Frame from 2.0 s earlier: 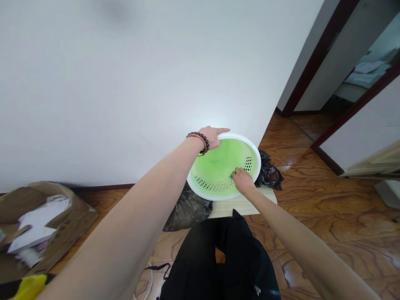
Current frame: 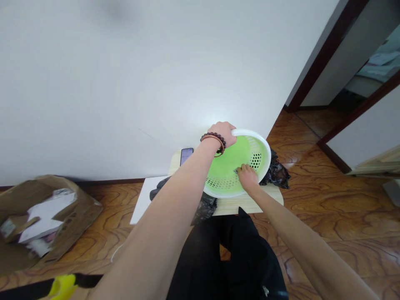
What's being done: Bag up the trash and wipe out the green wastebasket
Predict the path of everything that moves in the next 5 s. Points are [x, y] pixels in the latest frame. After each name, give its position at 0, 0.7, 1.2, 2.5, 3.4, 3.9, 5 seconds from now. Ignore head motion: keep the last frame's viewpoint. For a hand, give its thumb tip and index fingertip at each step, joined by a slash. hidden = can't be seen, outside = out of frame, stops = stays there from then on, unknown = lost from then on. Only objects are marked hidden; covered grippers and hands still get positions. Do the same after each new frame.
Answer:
small gray wiping cloth: [238, 171] [233, 174] [234, 172] [227, 177] [236, 177] [221, 187] [215, 183]
left hand: [236, 138]/[236, 137] [235, 139]/[236, 136] [233, 138]/[234, 134] [230, 140]/[234, 134] stops
right hand: [241, 172]/[239, 172] [238, 176]/[236, 175] [238, 174]/[235, 175] [234, 179]/[229, 176] [239, 180]/[237, 182] [226, 189]/[220, 188] [221, 186]/[215, 182]

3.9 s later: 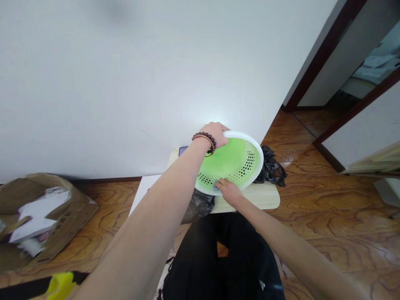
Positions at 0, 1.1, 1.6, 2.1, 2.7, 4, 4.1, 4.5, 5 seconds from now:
small gray wiping cloth: [217, 186] [211, 182] [230, 181] [217, 187] [207, 181] [231, 183] [233, 182] [231, 177] [236, 177]
left hand: [223, 140]/[229, 134] [226, 141]/[231, 134] [228, 141]/[233, 135] [223, 141]/[230, 134] [225, 141]/[231, 135] [228, 146]/[233, 141] [230, 143]/[236, 136] [227, 136]/[230, 128] [227, 138]/[230, 133]
right hand: [222, 187]/[216, 187] [217, 185]/[211, 181] [236, 185]/[230, 186] [222, 188]/[215, 187] [211, 185]/[206, 181] [236, 186]/[231, 184] [239, 184]/[233, 182] [235, 179]/[233, 178] [243, 177]/[240, 177]

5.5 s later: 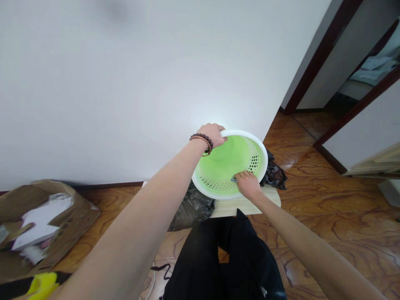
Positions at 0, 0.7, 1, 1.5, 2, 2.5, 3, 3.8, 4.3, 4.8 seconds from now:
small gray wiping cloth: [234, 178] [231, 180] [230, 180] [230, 180] [229, 181] [226, 181] [225, 184] [229, 179] [222, 178] [224, 182]
right hand: [240, 180]/[237, 179] [236, 182]/[233, 180] [236, 182]/[233, 180] [236, 182]/[232, 180] [234, 183]/[231, 181] [231, 185]/[227, 182] [233, 184]/[229, 186] [228, 181]/[233, 177] [224, 176]/[224, 177] [226, 183]/[224, 179]

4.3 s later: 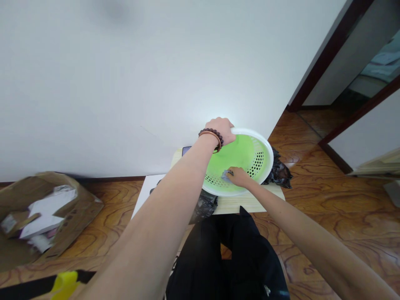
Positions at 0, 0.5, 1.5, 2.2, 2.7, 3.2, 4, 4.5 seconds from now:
small gray wiping cloth: [226, 175] [228, 179] [225, 180] [237, 168] [229, 161] [223, 178] [233, 177] [237, 180]
right hand: [228, 173]/[228, 174] [230, 180]/[228, 177] [222, 185]/[228, 182] [240, 170]/[237, 170] [232, 164]/[229, 165] [228, 180]/[223, 179] [236, 179]/[233, 180] [243, 180]/[238, 179]

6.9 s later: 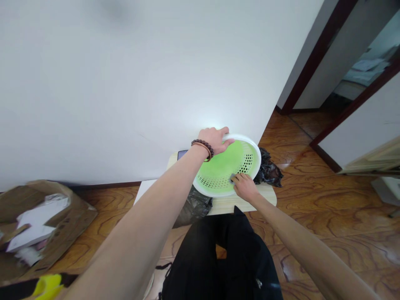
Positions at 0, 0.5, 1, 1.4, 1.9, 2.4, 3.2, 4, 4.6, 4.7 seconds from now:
small gray wiping cloth: [232, 178] [233, 177] [230, 176] [232, 171] [214, 184] [225, 179] [234, 173] [224, 176] [217, 178] [214, 179]
left hand: [234, 140]/[225, 134] [236, 139]/[232, 133] [235, 143]/[221, 139] [228, 143]/[223, 141] [224, 144]/[223, 142] [226, 145]/[225, 142] [230, 138]/[222, 136] [224, 136]/[219, 135] stops
right hand: [236, 184]/[232, 180] [237, 180]/[234, 178] [233, 180]/[230, 178] [236, 173]/[232, 171] [216, 184]/[213, 181] [229, 182]/[225, 180] [240, 177]/[234, 174] [232, 173]/[231, 173] [220, 180]/[217, 177] [216, 180]/[213, 178]

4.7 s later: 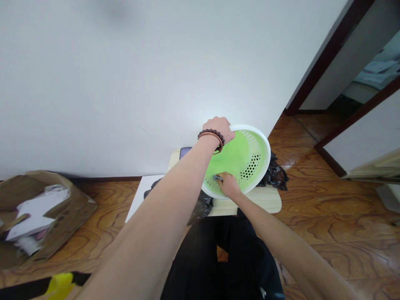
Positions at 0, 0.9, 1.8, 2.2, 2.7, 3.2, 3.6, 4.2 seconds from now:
small gray wiping cloth: [217, 178] [223, 177] [222, 178] [216, 180] [223, 182] [214, 182] [234, 175] [220, 188]
right hand: [219, 180]/[216, 177] [229, 178]/[224, 179] [225, 178]/[220, 176] [221, 181]/[212, 179] [231, 183]/[221, 184] [219, 183]/[210, 182] [241, 174]/[234, 174] [221, 188]/[219, 187]

